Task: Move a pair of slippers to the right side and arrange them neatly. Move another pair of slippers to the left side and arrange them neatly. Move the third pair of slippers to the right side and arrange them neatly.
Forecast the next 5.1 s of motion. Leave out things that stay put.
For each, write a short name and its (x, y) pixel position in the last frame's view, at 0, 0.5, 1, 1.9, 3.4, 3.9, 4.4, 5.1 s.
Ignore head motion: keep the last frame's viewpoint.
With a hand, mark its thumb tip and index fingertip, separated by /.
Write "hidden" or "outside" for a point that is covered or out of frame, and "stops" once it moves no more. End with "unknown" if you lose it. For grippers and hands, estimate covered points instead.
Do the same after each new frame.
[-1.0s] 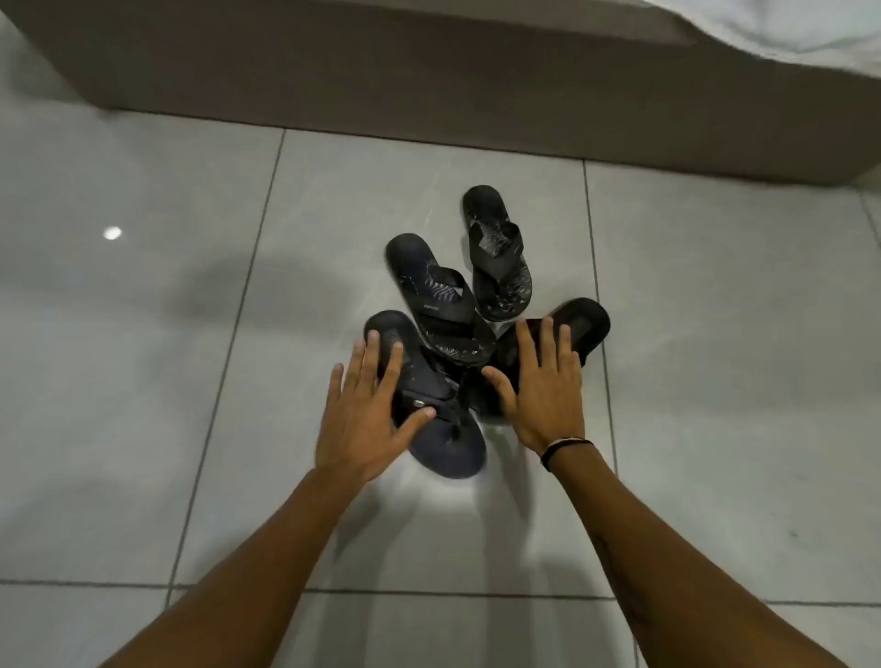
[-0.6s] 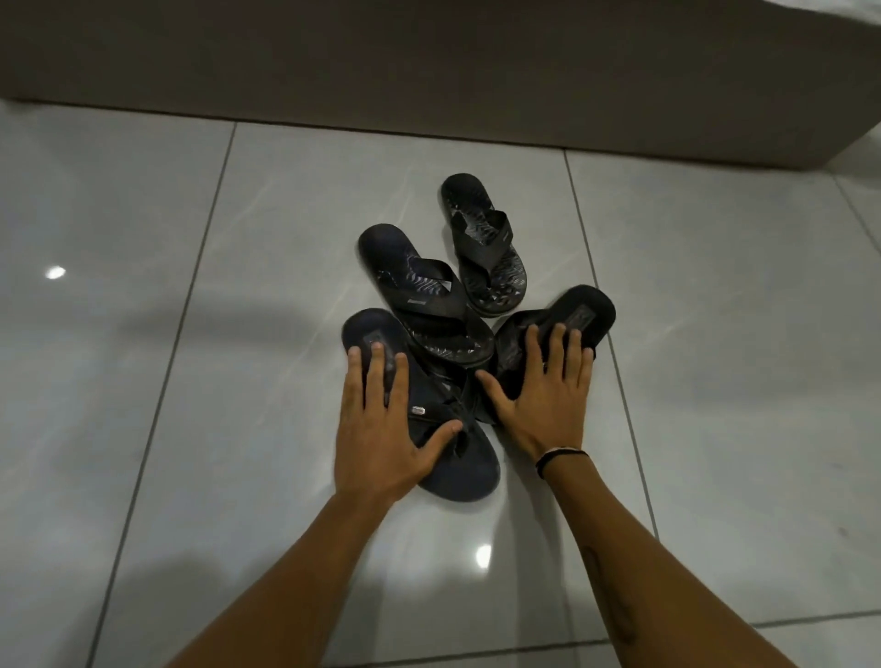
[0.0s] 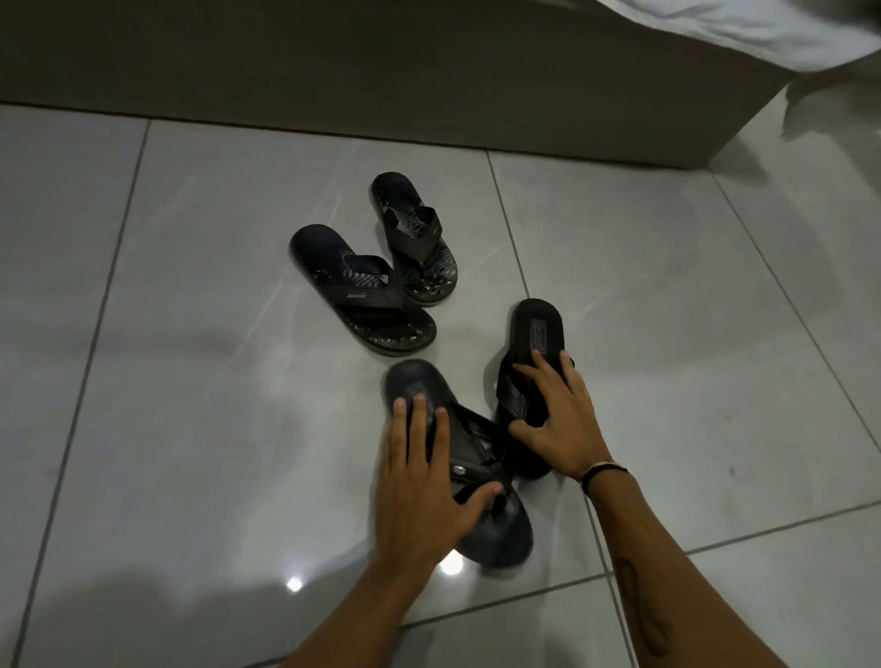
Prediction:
dark flip-flop with silver badge: (458, 464) (473, 412) (461, 383) (446, 385) stops
black flip-flop with heel label: (530, 388) (539, 371) (527, 367) (531, 359) stops
patterned dark flip-flop: (362, 291) (362, 291) (362, 291) (335, 266) (190, 348) (183, 364) (170, 370) (157, 372)
patterned dark flip-flop: (414, 238) (414, 238) (414, 238) (411, 200) (269, 336) (265, 354) (255, 356) (245, 361)
left hand: (499, 484)/(437, 410) (497, 430)/(466, 344) (483, 401)/(451, 319) (401, 306)/(370, 255) (174, 412)/(172, 306) (162, 432)/(166, 320) (162, 402)/(158, 266) (408, 404)/(385, 290)
right hand: (513, 429)/(519, 368) (524, 412)/(522, 345) (514, 405)/(510, 338) (420, 251)/(415, 197) (233, 418)/(240, 330) (220, 439)/(236, 347) (211, 405)/(247, 296) (439, 357)/(437, 279)

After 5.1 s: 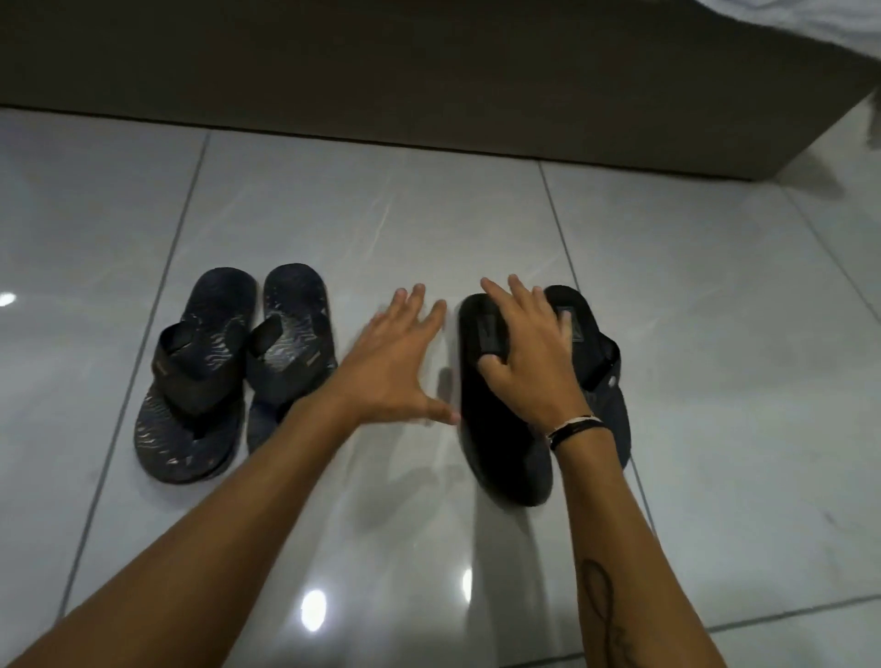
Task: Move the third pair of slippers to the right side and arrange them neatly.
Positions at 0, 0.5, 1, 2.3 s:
dark flip-flop with silver badge: (501, 402) (542, 392) (681, 385) (696, 390)
black flip-flop with heel label: (592, 369) (606, 382) (729, 373) (772, 374)
left hand: (467, 418)/(445, 294) (537, 451)/(537, 333) (688, 444)/(665, 334) (617, 412)/(597, 298)
right hand: (499, 369)/(500, 284) (586, 429)/(586, 333) (732, 426)/(704, 336) (655, 383)/(671, 303)

